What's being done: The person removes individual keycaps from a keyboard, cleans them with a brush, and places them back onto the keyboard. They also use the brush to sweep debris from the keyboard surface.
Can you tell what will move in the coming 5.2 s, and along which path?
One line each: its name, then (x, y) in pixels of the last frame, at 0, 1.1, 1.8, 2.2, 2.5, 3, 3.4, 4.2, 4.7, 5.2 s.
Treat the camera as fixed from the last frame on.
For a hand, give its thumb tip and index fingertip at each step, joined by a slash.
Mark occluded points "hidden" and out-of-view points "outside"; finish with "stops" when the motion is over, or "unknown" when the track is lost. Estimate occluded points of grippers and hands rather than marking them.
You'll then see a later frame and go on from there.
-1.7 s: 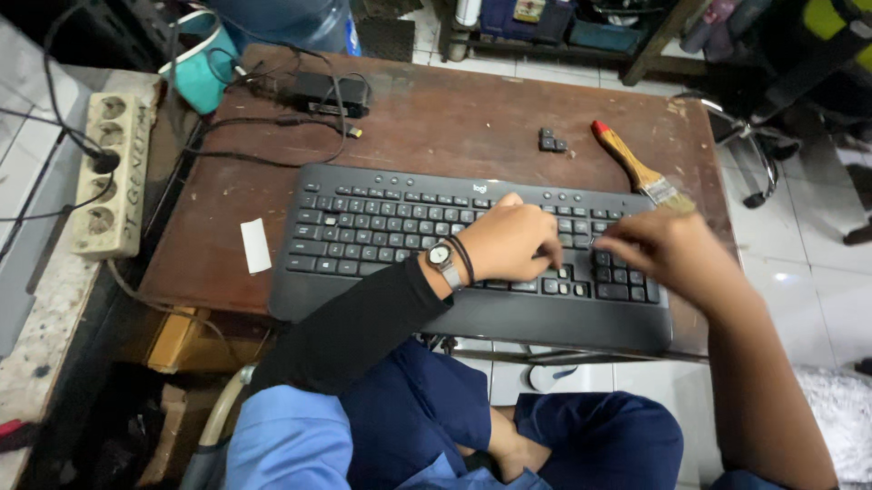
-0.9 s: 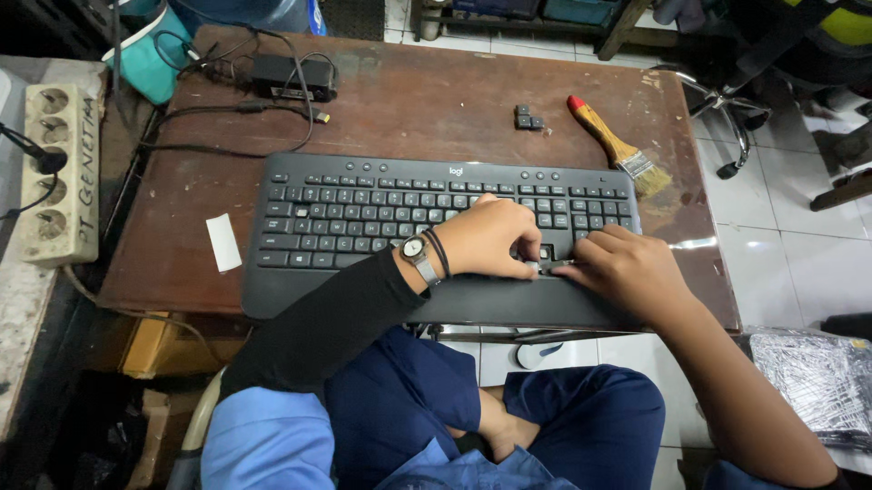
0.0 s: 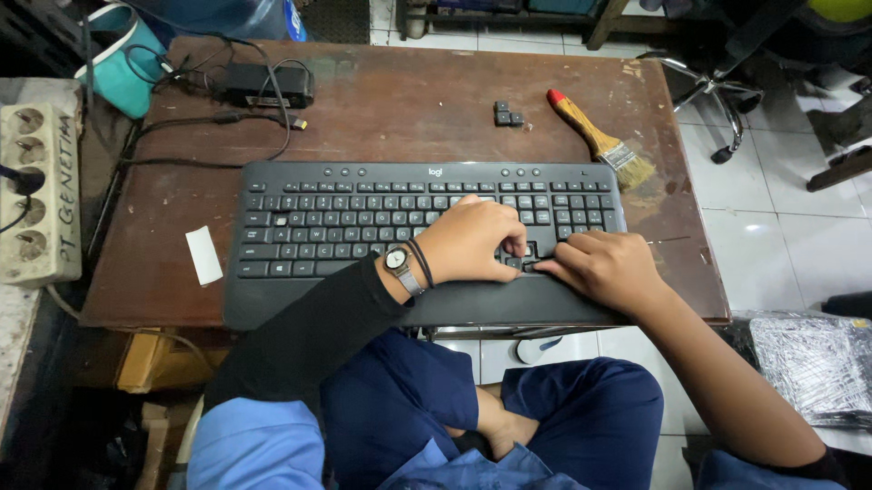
wooden paintbrush with red tip: (599, 139) (599, 139) (599, 139) (599, 139) (599, 139) (599, 139) (599, 139) (599, 139) (581, 139) (638, 148)
thin metal pry tool: (542, 261) (641, 106) (646, 110) (604, 122) (581, 130) (563, 137) (566, 127) (637, 118) (588, 140) (588, 140)
black keycap: (515, 263) (486, 119) (489, 118) (490, 117) (492, 117) (492, 118) (491, 119) stops
left hand: (516, 275)/(515, 257) (489, 130)/(485, 87) (491, 129)/(492, 89) (491, 129)/(494, 89) (499, 131)/(494, 92) (498, 128)/(494, 92) (497, 128)/(494, 93) (475, 63)/(470, 38) (435, 95)/(436, 82) (463, 125)/(464, 123)
right hand: (543, 260)/(572, 262) (619, 108)/(624, 106) (615, 113)/(616, 106) (581, 142)/(569, 126) (577, 143)/(565, 142) (567, 148)/(556, 144) (572, 147)/(564, 138) (638, 131)/(623, 111) (590, 138)/(601, 135) (650, 137)/(665, 129)

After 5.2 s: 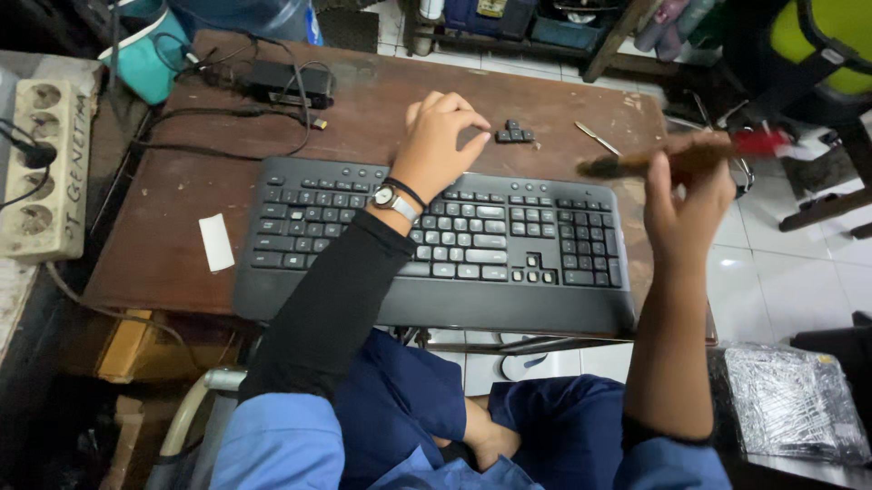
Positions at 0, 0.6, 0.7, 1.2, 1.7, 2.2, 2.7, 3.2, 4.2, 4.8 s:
wooden paintbrush with red tip: (677, 158) (525, 263) (565, 272) (537, 265) (522, 275) (498, 258) (535, 240) (542, 247) (599, 250) (584, 310)
right hand: (663, 158)/(676, 152) (561, 262)/(560, 263) (620, 256)/(616, 254) (585, 288)/(562, 265) (567, 278)/(551, 306) (549, 260)/(536, 265) (576, 237)/(572, 245) (582, 247)/(575, 256) (582, 247)/(587, 263) (537, 314)/(525, 298)

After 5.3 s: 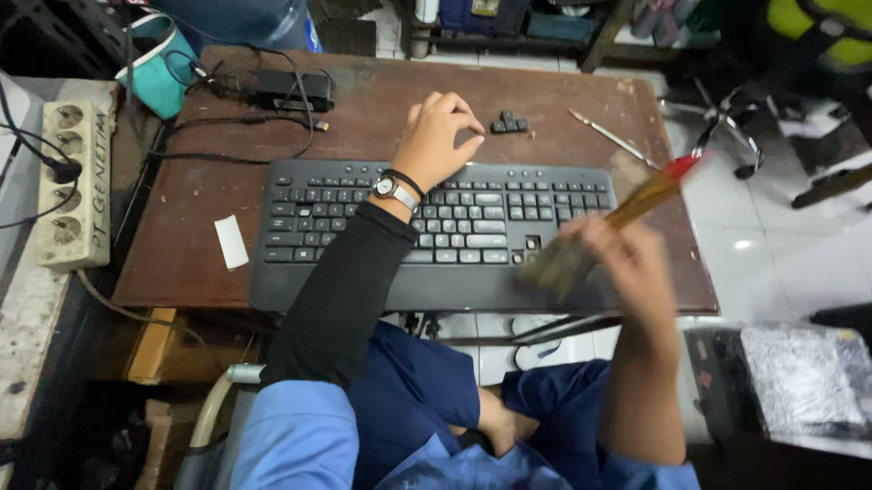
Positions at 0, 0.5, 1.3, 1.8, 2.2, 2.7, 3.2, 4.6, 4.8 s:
wooden paintbrush with red tip: (610, 223) (594, 97) (633, 80) (648, 77) (705, 69) (613, 128) (636, 104) (622, 122) (593, 139)
black keycap: (507, 116) (507, 116) hidden hidden (513, 100) (512, 91) (521, 102) (515, 113) (515, 115)
left hand: (481, 139)/(480, 138) (482, 123)/(485, 111) (533, 109)/(508, 100) (547, 87)/(543, 82) (514, 98)/(519, 83) (505, 97)/(508, 78) (520, 100)/(525, 81) (513, 127)/(523, 70) (509, 138)/(522, 75)
right hand: (587, 226)/(564, 236) (583, 111)/(585, 91) (613, 89)/(614, 80) (628, 81)/(626, 84) (679, 57)/(672, 49) (584, 137)/(573, 122) (615, 102)/(607, 93) (591, 121)/(584, 111) (563, 145)/(553, 132)

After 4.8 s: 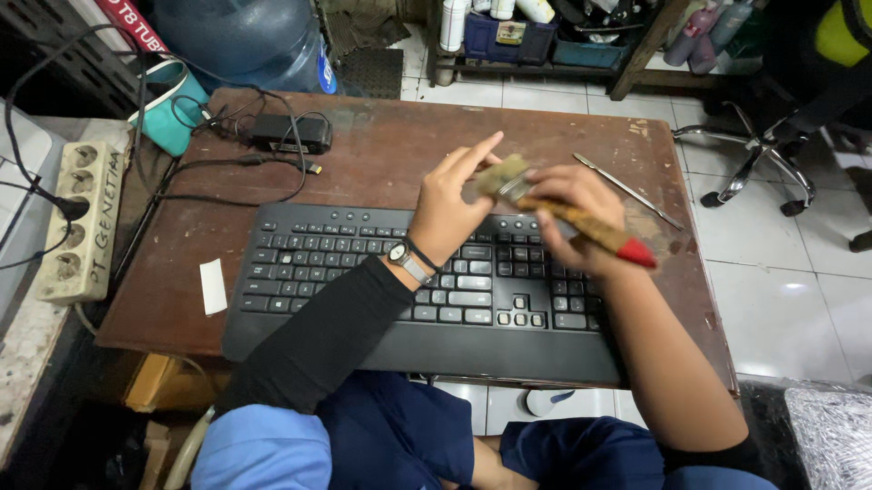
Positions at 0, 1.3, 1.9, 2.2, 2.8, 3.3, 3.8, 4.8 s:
wooden paintbrush with red tip: (565, 212) (591, 184) (658, 146) (589, 192) stops
black keycap: (497, 172) (503, 182) (517, 177) (520, 196) (514, 197) (524, 195) (523, 202) (538, 259)
left hand: (491, 194)/(501, 133) (514, 193)/(512, 140) (515, 191)/(516, 145) (522, 204)/(533, 167) (512, 204)/(520, 162) (518, 207)/(525, 182) (525, 218)/(516, 204) (531, 267)/(529, 253)
right hand: (538, 212)/(529, 197) (567, 182)/(559, 174) (645, 161)/(639, 148) (583, 201)/(595, 189) (533, 209)/(530, 185) (531, 197)/(533, 185) (535, 201)/(525, 189) (548, 263)/(545, 252)

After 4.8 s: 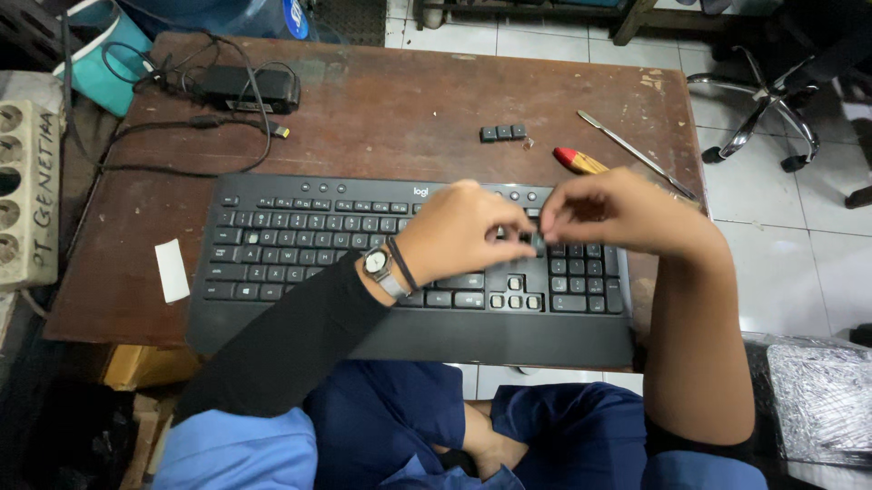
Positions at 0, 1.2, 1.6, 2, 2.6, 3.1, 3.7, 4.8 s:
black keycap: (537, 241) (515, 281) (518, 278) (527, 275) (520, 280) stops
left hand: (529, 249)/(526, 232) (514, 290)/(509, 274) (511, 281)/(507, 273) (514, 271)/(512, 260) (509, 285)/(511, 271) (505, 288)/(507, 276) (505, 242)/(508, 235) (474, 186)/(491, 169)
right hand: (548, 244)/(545, 232) (534, 283)/(536, 269) (528, 289)/(525, 263) (537, 285)/(536, 269) (535, 288)/(536, 271) (530, 290)/(533, 274) (540, 225)/(547, 221) (536, 145)/(543, 127)

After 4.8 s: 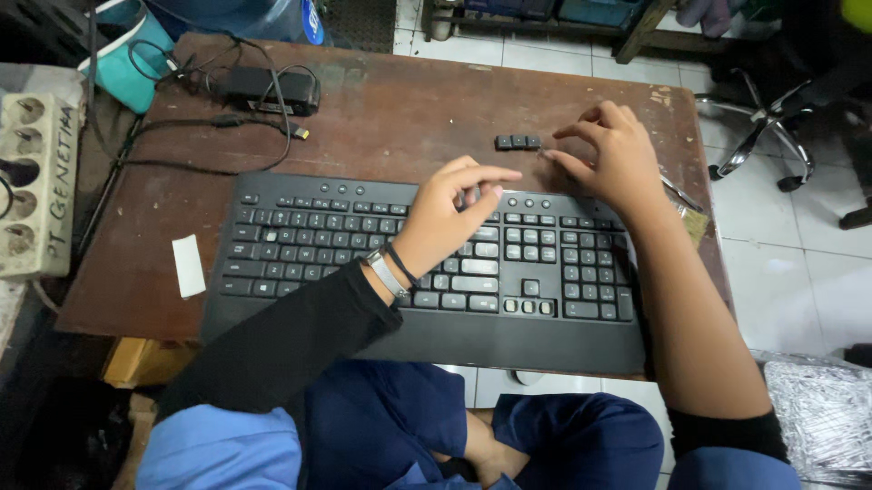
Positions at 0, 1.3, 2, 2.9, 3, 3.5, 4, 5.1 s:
wooden paintbrush with red tip: (681, 218) (681, 218) (719, 120) (621, 237) (600, 212) (610, 190) (636, 194) (645, 166)
black keycap: (533, 142) (520, 182) (515, 181) (498, 175) (496, 174) (489, 195) (482, 215) (501, 181)
left hand: (497, 193)/(515, 177) (518, 200)/(518, 168) (515, 200)/(521, 170) (513, 188)/(511, 141) (498, 185)/(511, 157) (496, 191)/(505, 158) (486, 229)/(493, 209) (498, 194)/(516, 172)
right hand: (553, 156)/(560, 139) (541, 184)/(557, 136) (709, 109)/(719, 96) (561, 231)/(582, 217) (544, 207)/(561, 195) (569, 173)/(580, 162) (597, 171)/(611, 161) (638, 186)/(651, 162)

